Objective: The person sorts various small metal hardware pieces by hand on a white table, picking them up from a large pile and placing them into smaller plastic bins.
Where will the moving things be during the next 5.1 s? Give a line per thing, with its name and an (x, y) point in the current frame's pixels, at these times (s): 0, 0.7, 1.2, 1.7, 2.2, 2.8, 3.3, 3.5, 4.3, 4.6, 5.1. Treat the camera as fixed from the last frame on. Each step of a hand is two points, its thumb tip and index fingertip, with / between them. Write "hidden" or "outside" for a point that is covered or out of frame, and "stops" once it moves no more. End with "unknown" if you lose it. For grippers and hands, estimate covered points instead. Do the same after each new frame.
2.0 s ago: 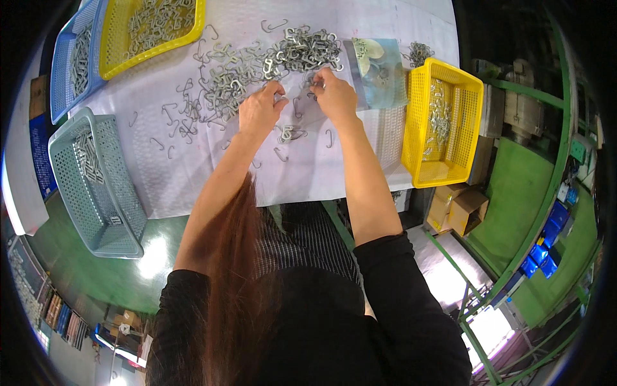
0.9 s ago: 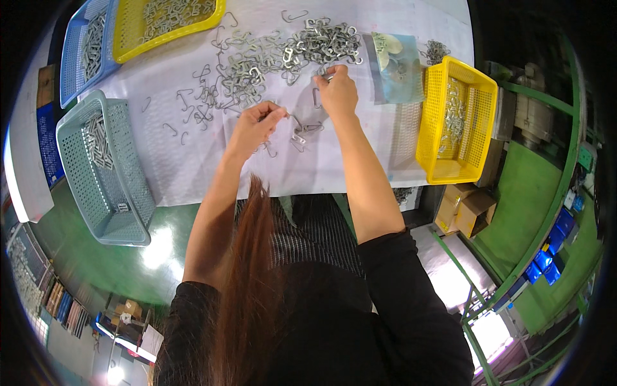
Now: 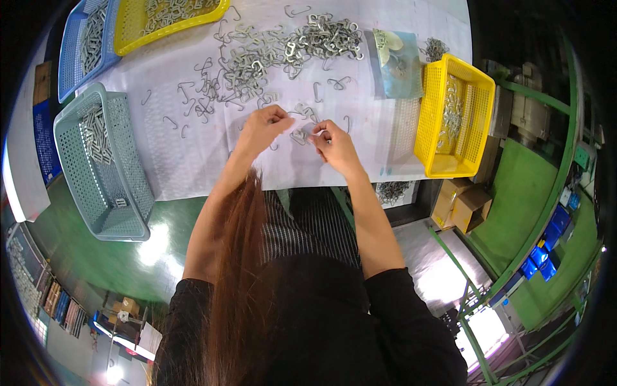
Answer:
handful of silver metal buckles: (274, 121) (275, 106) outside hidden hidden hidden hidden hidden hidden hidden hidden
handful of silver metal buckles: (323, 137) (343, 132) outside hidden hidden hidden hidden hidden hidden hidden hidden
handful of silver metal buckles: hidden hidden hidden hidden hidden (230, 53) (228, 51) (211, 52) (218, 62) (236, 58) (226, 60)
handful of silver metal buckles: hidden hidden hidden hidden (266, 28) (279, 27) (288, 30) (290, 29) (291, 34) stops
left hand: (290, 121)/(283, 121) (295, 102)/(287, 105) outside (237, 47)/(235, 39) (216, 54)/(210, 48) (243, 50)/(234, 43) (238, 51)/(233, 45) (223, 47)/(223, 50) (234, 58)/(229, 60) (250, 54)/(239, 54) (238, 47)/(238, 52)
right hand: (310, 136)/(316, 137) (333, 130)/(338, 132) outside (281, 43)/(291, 30) (253, 32)/(260, 27) (269, 12)/(272, 22) (270, 24)/(274, 25) (271, 29)/(275, 29) (276, 37)/(284, 37) (267, 40)/(279, 40) (267, 42)/(274, 42)

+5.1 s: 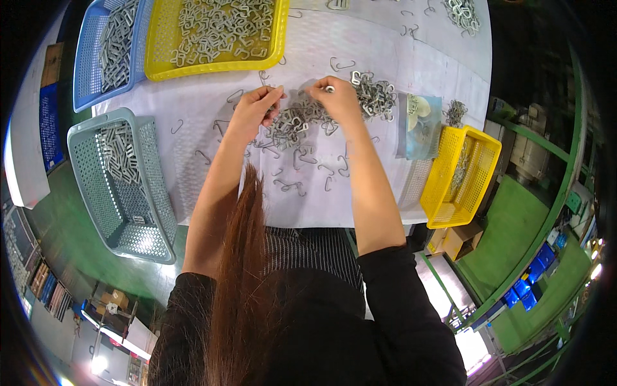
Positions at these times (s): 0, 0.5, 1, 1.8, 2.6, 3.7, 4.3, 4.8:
handful of silver metal buckles: (267, 106) (280, 105) (269, 118) (262, 120) (265, 113) (260, 110) (228, 125) (249, 128)
handful of silver metal buckles: (330, 91) (359, 97) (336, 90) (332, 79) (326, 76) (330, 78) (350, 106) (307, 49)
left hand: (281, 95)/(280, 99) (295, 109)/(289, 101) (291, 115)/(291, 120) (278, 114)/(274, 106) (283, 108)/(271, 97) (274, 109)/(267, 101) (232, 111)/(234, 111) (264, 121)/(258, 112)
right hand: (308, 93)/(314, 91) (356, 78)/(353, 80) (324, 88)/(330, 88) (303, 83)/(312, 82) (308, 77)/(322, 72) (304, 81)/(313, 83) (340, 106)/(338, 102) (295, 48)/(305, 43)

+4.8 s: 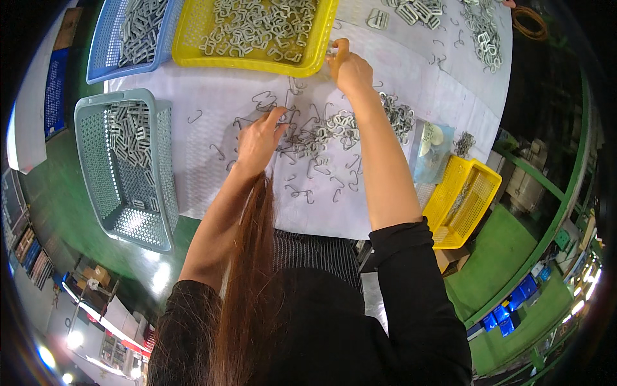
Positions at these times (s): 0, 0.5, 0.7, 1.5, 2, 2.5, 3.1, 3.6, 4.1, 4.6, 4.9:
handful of silver metal buckles: (270, 129) (263, 122) (248, 129) (265, 121) (242, 147) (243, 156) (282, 153) (267, 157) (241, 163) (255, 161) (259, 170)
handful of silver metal buckles: (339, 60) (347, 29) hidden hidden hidden hidden hidden hidden hidden hidden hidden
handful of silver metal buckles: hidden hidden hidden hidden hidden (324, 131) (360, 149) (331, 143) (339, 167) (317, 145) (341, 144)
left hand: (286, 124)/(281, 114) (275, 116)/(270, 112) (263, 118)/(265, 121) (273, 121)/(268, 114) (255, 141)/(253, 143) (259, 150)/(256, 154) (297, 150)/(288, 142) (284, 151)/(281, 157) (243, 149)/(246, 148) (270, 162)/(264, 158) (267, 156)/(272, 154)
right hand: (328, 57)/(338, 53) (328, 30)/(341, 26) (292, 28)/(315, 6) (295, 129)/(302, 119) (321, 144)/(321, 131) (315, 133)/(319, 128) (346, 147)/(350, 144) (322, 148)/(326, 143) (329, 160)/(325, 150) (302, 154)/(308, 147) (322, 147)/(325, 145)

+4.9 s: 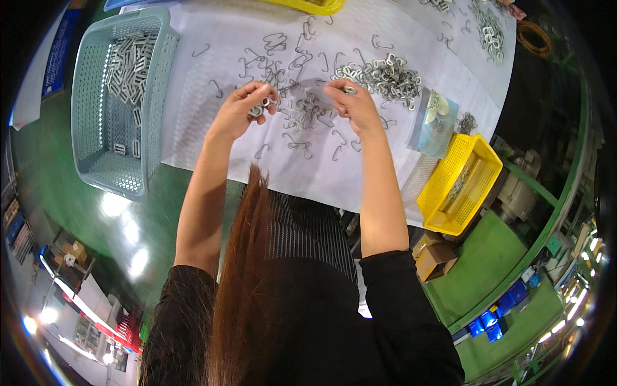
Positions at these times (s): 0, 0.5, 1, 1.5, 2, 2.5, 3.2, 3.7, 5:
handful of silver metal buckles: (258, 107) (280, 105) (283, 111) (280, 120) (284, 113) (282, 113) (256, 109) hidden hidden
handful of silver metal buckles: (348, 93) (322, 96) (369, 124) (334, 112) (345, 132) (298, 127) (352, 62) hidden hidden
pile of silver metal buckles: (389, 78) (389, 78) (389, 78) (389, 78) (389, 78) (389, 78) (389, 78) (389, 78) (403, 80)
left hand: (270, 92)/(275, 93) (291, 109)/(284, 101) (296, 94)/(301, 98) (285, 99)/(292, 105) (294, 113)/(287, 109) (290, 118)/(290, 104) (277, 97)/(268, 107) outside (327, 71)/(327, 61)
right hand: (329, 93)/(331, 93) (307, 102)/(319, 103) (348, 119)/(348, 121) (324, 110)/(334, 109) (342, 119)/(342, 119) (291, 131)/(302, 128) (333, 54)/(345, 40) (308, 122)/(322, 98) (405, 83)/(407, 74)

